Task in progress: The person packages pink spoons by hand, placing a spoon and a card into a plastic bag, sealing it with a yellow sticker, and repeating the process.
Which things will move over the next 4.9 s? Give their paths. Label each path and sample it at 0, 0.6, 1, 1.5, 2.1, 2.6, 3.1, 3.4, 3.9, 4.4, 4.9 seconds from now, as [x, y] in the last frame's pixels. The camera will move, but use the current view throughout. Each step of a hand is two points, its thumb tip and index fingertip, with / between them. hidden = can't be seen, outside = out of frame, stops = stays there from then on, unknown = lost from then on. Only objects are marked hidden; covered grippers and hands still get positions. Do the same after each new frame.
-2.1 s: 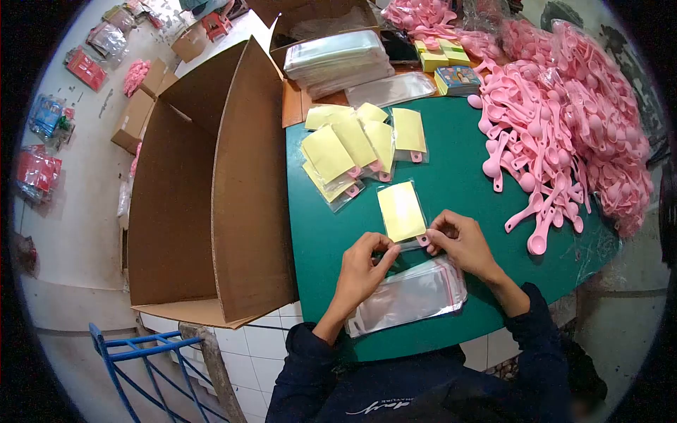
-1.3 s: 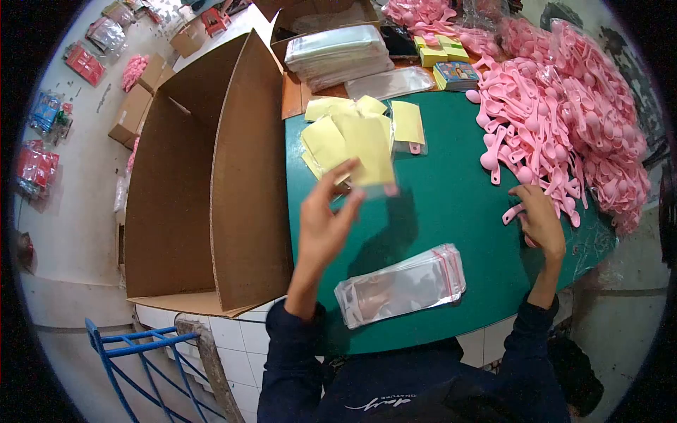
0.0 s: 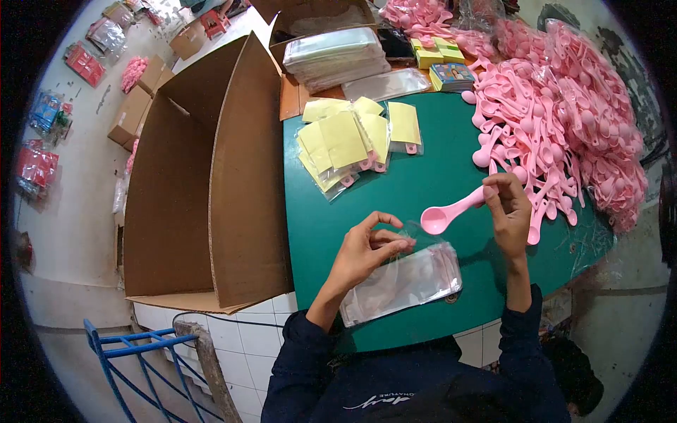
pink plastic spoon: [457, 208] [431, 223] [369, 220] [363, 222] [408, 260] [400, 239] [397, 221] [400, 238] [410, 194] [408, 207] [406, 220]
clear plastic bag: [394, 264] [404, 247] [377, 225] [372, 214] [410, 250] [404, 230] [399, 218] [403, 230] [415, 194] [399, 208] [399, 209]
picture card with yellow back: [453, 73] [453, 73] [448, 72] [442, 72] [426, 240] [402, 224] [394, 215] [395, 227] [408, 187] [398, 198] [399, 200]
left hand: [405, 240]/[399, 229] [405, 231]/[413, 235] [353, 217]/[387, 210] [359, 195]/[385, 200] [420, 236]/[418, 202] [381, 232]/[364, 190] [372, 224]/[362, 195] [385, 246]/[384, 214] [382, 225]/[360, 191] [388, 252]/[381, 219] [389, 245]/[381, 214]
right hand: [485, 190]/[484, 184] [455, 201]/[460, 195] [446, 62]/[447, 64] [457, 70]/[458, 64] [436, 241]/[436, 226] [430, 227]/[440, 220] [438, 227]/[428, 213] [439, 234]/[432, 221] [430, 208]/[430, 195] [411, 269]/[407, 251] [401, 269]/[402, 259]

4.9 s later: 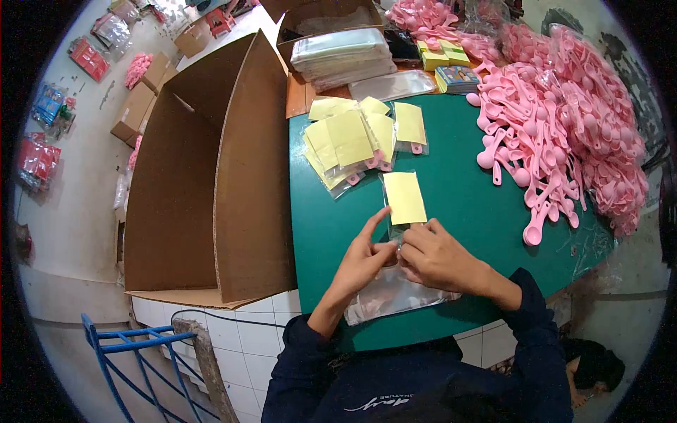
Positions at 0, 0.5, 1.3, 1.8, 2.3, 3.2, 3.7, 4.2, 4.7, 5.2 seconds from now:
pink plastic spoon: [413, 217] [410, 230] [416, 227] [414, 229] [413, 230] [394, 191] stops
clear plastic bag: [405, 207] [403, 209] [401, 208] [399, 207] [398, 208] [371, 174] stops
picture card with yellow back: [405, 198] [403, 200] [400, 201] [399, 202] [398, 202] [369, 170] stops
pink plastic spoon: hidden hidden [536, 217] [536, 217] [536, 217] [497, 188] [458, 257] [453, 223] [411, 236] [391, 223]
clear plastic bag: hidden hidden [406, 282] [406, 282] [406, 282] [407, 281] [397, 258] [403, 257] [407, 239] [392, 228]
left hand: [394, 243]/[386, 212] [392, 240]/[397, 224] [394, 242]/[388, 240] [391, 234]/[381, 228] [389, 235]/[383, 211] [420, 258]/[415, 246] [411, 248]/[402, 243] [412, 240]/[410, 222] [402, 222]/[421, 228] [364, 219]/[398, 208]
right hand: [405, 267]/[407, 257] [551, 181]/[554, 166] [425, 232]/[429, 225] [420, 218]/[431, 219] [445, 216]/[437, 201] [500, 201]/[498, 189] [472, 257]/[465, 246] [466, 214]/[473, 196] [439, 176]/[424, 171] [472, 69]/[478, 67]

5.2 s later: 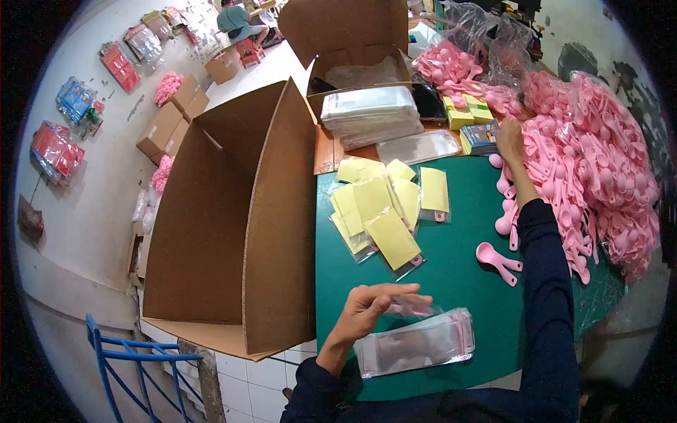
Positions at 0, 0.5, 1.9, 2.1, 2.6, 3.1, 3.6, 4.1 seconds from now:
pink plastic spoon: [410, 308] [407, 319] hidden hidden hidden [434, 343] [437, 348] [438, 360]
clear plastic bag: [410, 307] [414, 309] [429, 307] [429, 306] [427, 308] [422, 325] [423, 332] [425, 336]
picture card with yellow back: [481, 134] [455, 297] [427, 298] [427, 297] [426, 300] [421, 315] [422, 322] [424, 332]
left hand: [386, 300]/[418, 287] [412, 293]/[425, 288] [400, 341]/[393, 306] [403, 353]/[397, 320] [411, 353]/[405, 321] [410, 357]/[417, 341] [407, 374]/[419, 368] [415, 371]/[410, 363]
right hand: [496, 127]/[501, 124] [480, 283]/[477, 269] [441, 345]/[438, 322] [437, 357]/[434, 341] [425, 367]/[428, 356] [506, 347]/[508, 339] [445, 360]/[449, 351] [441, 363]/[443, 360]

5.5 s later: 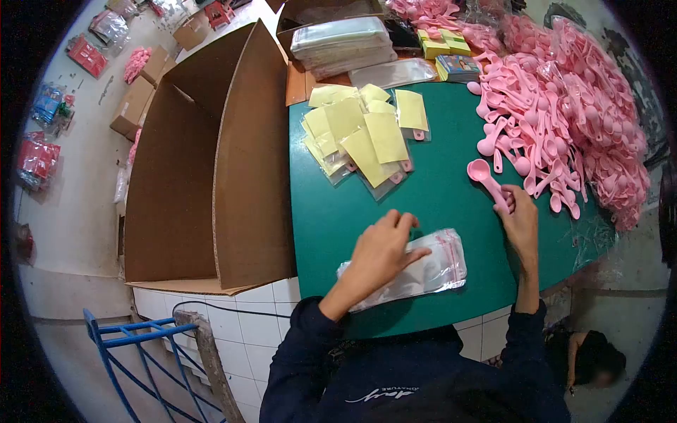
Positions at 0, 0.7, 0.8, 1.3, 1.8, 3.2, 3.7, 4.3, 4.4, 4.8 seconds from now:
pink plastic spoon: [489, 183] [464, 215] [462, 215] [457, 211] [452, 212] [394, 235] [389, 240] [405, 254] [408, 253] [421, 236]
clear plastic bag: [407, 270] [405, 255] [405, 255] [406, 243] [405, 242] [408, 214] [398, 227] [413, 243] [415, 242] [423, 222]
picture card with yellow back: [458, 65] [458, 65] [458, 65] [458, 65] [458, 65] [459, 66] [452, 194] [427, 232] [427, 231] [417, 217]
left hand: [415, 239]/[409, 222] [422, 235]/[418, 221] [422, 234]/[419, 219] [419, 226]/[419, 208] [418, 227]/[417, 207] [384, 193]/[407, 196] [392, 198]/[408, 204] [420, 226]/[424, 210] [421, 230]/[422, 200] [394, 245]/[388, 186]
right hand: [503, 203]/[506, 192] [493, 206]/[504, 194] [488, 207]/[500, 196] [487, 199]/[499, 187] [481, 199]/[492, 185] [475, 54]/[478, 50] [478, 174]/[482, 162] [444, 229]/[449, 213] [436, 236]/[439, 222] [449, 220]/[452, 211]

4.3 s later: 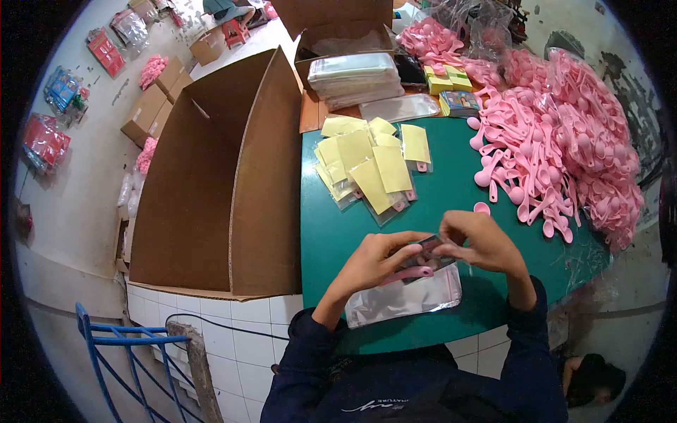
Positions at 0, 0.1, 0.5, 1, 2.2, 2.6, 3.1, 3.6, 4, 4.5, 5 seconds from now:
pink plastic spoon: [405, 274] [407, 273] [420, 258] [409, 288] [407, 293] [413, 308] [412, 307] [396, 241] [386, 194] stops
clear plastic bag: [413, 264] [415, 264] [422, 245] [393, 269] [393, 276] [396, 285] [395, 283] [379, 207] [376, 169] stops
picture card with yellow back: [425, 254] [425, 253] [416, 241] [390, 259] [391, 265] [395, 280] [394, 278] [378, 203] [376, 165] stops
pink plastic spoon: [482, 213] [482, 213] [482, 213] [482, 213] [482, 213] [482, 213] [482, 213] [482, 213] [481, 231] [463, 263] [462, 248]
left hand: [419, 247]/[423, 234] [420, 251]/[422, 225] [395, 263]/[392, 211] [383, 313]/[372, 280] [383, 320]/[398, 318] [388, 325]/[385, 319] [386, 311]/[379, 305] [369, 245]/[365, 218] [426, 273]/[422, 261] [419, 265]/[418, 260] [421, 267]/[417, 250]
right hand: [440, 250]/[445, 236] [434, 257]/[437, 245] [445, 243]/[448, 235] [416, 324]/[412, 300] [424, 309]/[425, 288] [419, 316]/[422, 309] [419, 299]/[422, 296] [476, 253]/[484, 233] [497, 246]/[500, 238] [492, 259]/[492, 257] [493, 247]/[500, 236]

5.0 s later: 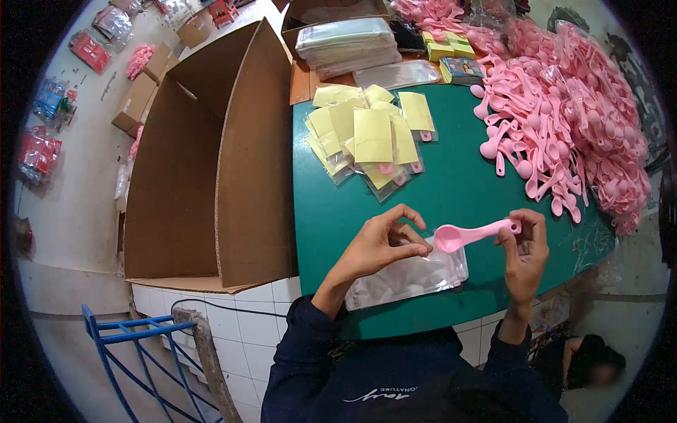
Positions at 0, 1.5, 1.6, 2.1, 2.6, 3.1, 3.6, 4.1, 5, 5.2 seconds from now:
pink plastic spoon: [474, 234] [377, 214] [379, 213] [394, 236] [408, 259] [408, 236] [415, 229] [412, 248] [407, 278] [404, 277]
clear plastic bag: [407, 264] [390, 189] [392, 187] [404, 240] [417, 251] [415, 223] [413, 226] [391, 255] stops
picture card with yellow back: [462, 68] [449, 55] [427, 72] [465, 190] [434, 238] [417, 216] [406, 224] [390, 243] stops
left hand: [425, 248]/[420, 229] [372, 176]/[397, 183] [375, 178]/[399, 184] [400, 206]/[414, 205] [424, 227]/[424, 186] [390, 232]/[378, 176] [386, 237]/[355, 188] [372, 294]/[366, 266] [382, 303]/[368, 267] [383, 297]/[367, 260]
right hand: [504, 227]/[511, 215] [464, 60]/[465, 57] [457, 81]/[455, 77] [492, 193]/[488, 181] [445, 235]/[444, 216] [440, 220]/[455, 215] [443, 227]/[442, 212] [415, 311]/[403, 287] [392, 323]/[394, 310] [398, 331]/[399, 316]

